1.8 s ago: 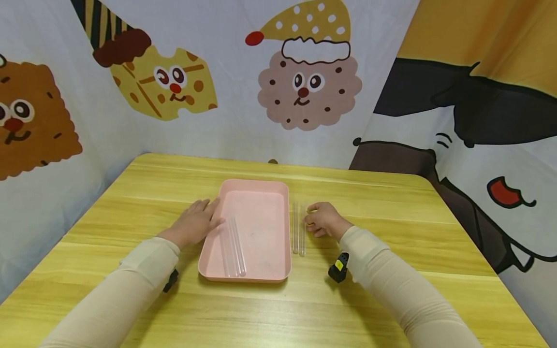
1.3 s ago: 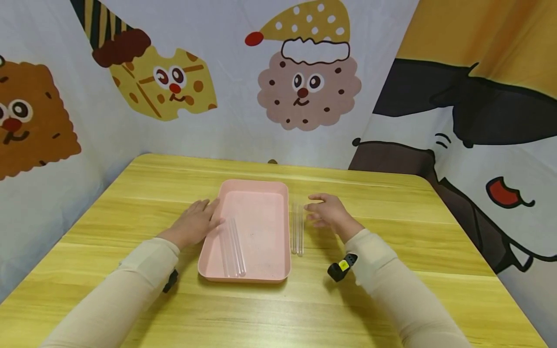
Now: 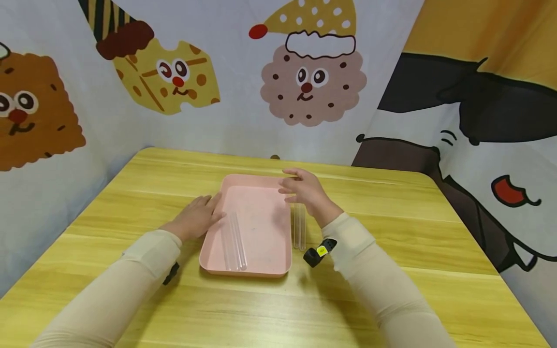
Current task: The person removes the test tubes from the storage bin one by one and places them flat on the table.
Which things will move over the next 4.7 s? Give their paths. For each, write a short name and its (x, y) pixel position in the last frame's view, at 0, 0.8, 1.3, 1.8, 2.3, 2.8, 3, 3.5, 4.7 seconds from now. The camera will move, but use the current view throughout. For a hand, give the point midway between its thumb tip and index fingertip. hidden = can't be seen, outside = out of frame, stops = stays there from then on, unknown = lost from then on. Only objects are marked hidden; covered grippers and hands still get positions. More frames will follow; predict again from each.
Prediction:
right hand: (282, 175) (262, 184) (256, 188) (249, 195) (246, 202) (242, 210) (241, 214) (239, 220) (239, 224)

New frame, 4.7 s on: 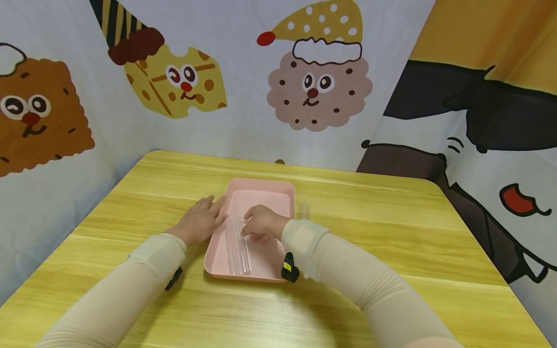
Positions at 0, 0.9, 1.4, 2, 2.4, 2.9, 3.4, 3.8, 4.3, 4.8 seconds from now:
clear test tube: (245, 245) (244, 246) (244, 245) (247, 242) (246, 238) (243, 230) (248, 222) (252, 216) (259, 211) (274, 211)
right hand: (244, 228) (243, 230) (242, 230) (244, 229) (244, 226) (242, 215) (246, 205) (250, 200) (259, 196) (274, 195)

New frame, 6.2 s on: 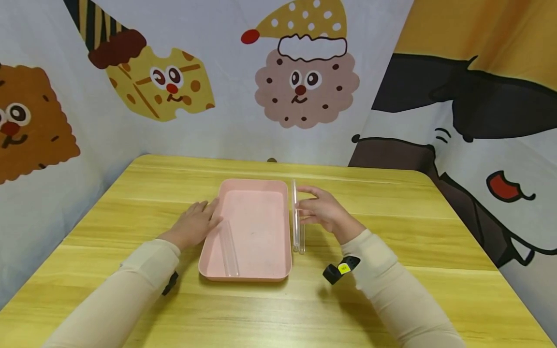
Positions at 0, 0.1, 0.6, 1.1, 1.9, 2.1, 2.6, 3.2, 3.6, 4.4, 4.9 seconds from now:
clear test tube: (295, 215) (297, 215) (305, 220) (305, 222) (308, 226) (309, 227) (310, 228) (309, 229) (307, 230) stops
right hand: (297, 197) (299, 197) (307, 203) (310, 206) (312, 211) stops

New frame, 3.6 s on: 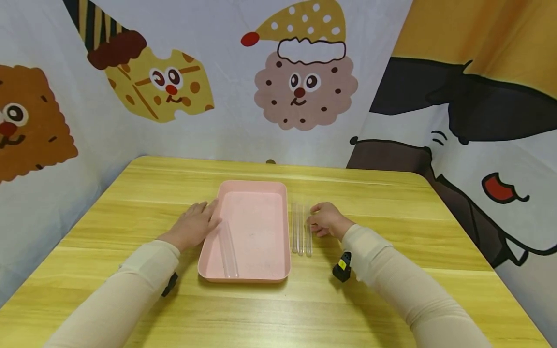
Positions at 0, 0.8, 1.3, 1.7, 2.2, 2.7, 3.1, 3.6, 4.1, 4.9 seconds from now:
right hand: (311, 216) (311, 216) (310, 216) (315, 202) (314, 190) (307, 188) (294, 188) (275, 193) (259, 199) (244, 209)

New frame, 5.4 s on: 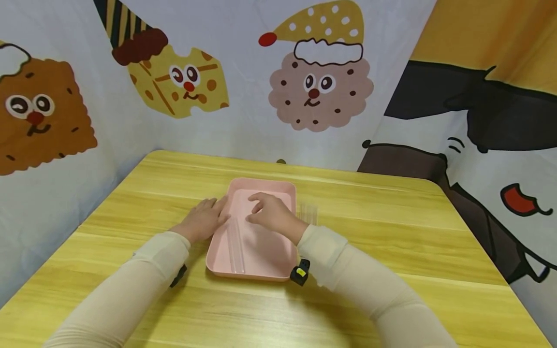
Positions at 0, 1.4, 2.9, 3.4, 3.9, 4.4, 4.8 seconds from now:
right hand: (247, 209) (240, 221) (237, 233) (238, 233) (239, 232) (239, 232) (240, 226)

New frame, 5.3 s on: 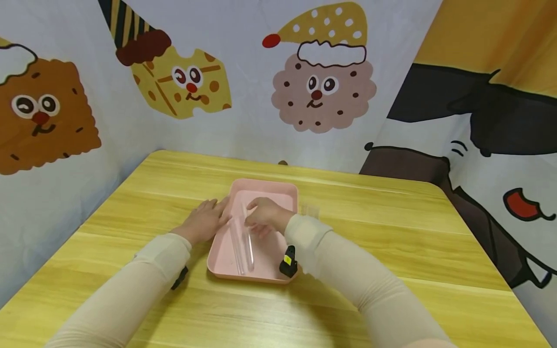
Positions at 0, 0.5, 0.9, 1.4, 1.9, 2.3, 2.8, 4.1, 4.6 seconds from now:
clear test tube: (247, 235) (259, 225) (276, 219) (294, 213) (304, 213) (312, 217) (319, 221) (326, 231) (327, 233)
right hand: (247, 218) (259, 209) (276, 202) (295, 195) (307, 194) (315, 198) (322, 204) (330, 215) (331, 216)

